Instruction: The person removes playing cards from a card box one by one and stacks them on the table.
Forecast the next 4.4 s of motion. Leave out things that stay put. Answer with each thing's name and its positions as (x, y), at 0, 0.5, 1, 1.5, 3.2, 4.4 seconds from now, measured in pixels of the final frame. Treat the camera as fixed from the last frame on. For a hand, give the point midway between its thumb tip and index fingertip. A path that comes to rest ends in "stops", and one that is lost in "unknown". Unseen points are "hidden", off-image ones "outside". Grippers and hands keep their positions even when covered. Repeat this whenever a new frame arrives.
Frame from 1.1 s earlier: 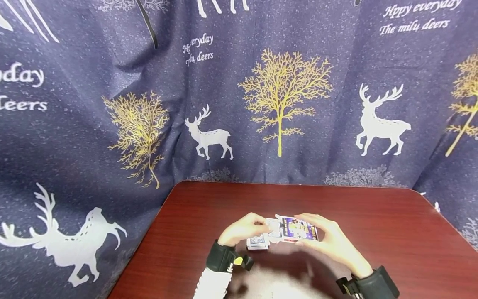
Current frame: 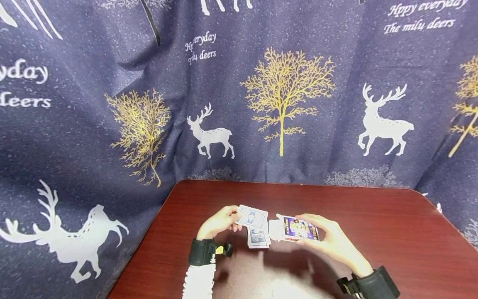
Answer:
blue-backed playing card: (252, 218) (251, 221) (254, 227) (256, 232) stops
left hand: (241, 219) (240, 222) (243, 224) (248, 224) (260, 226) unknown

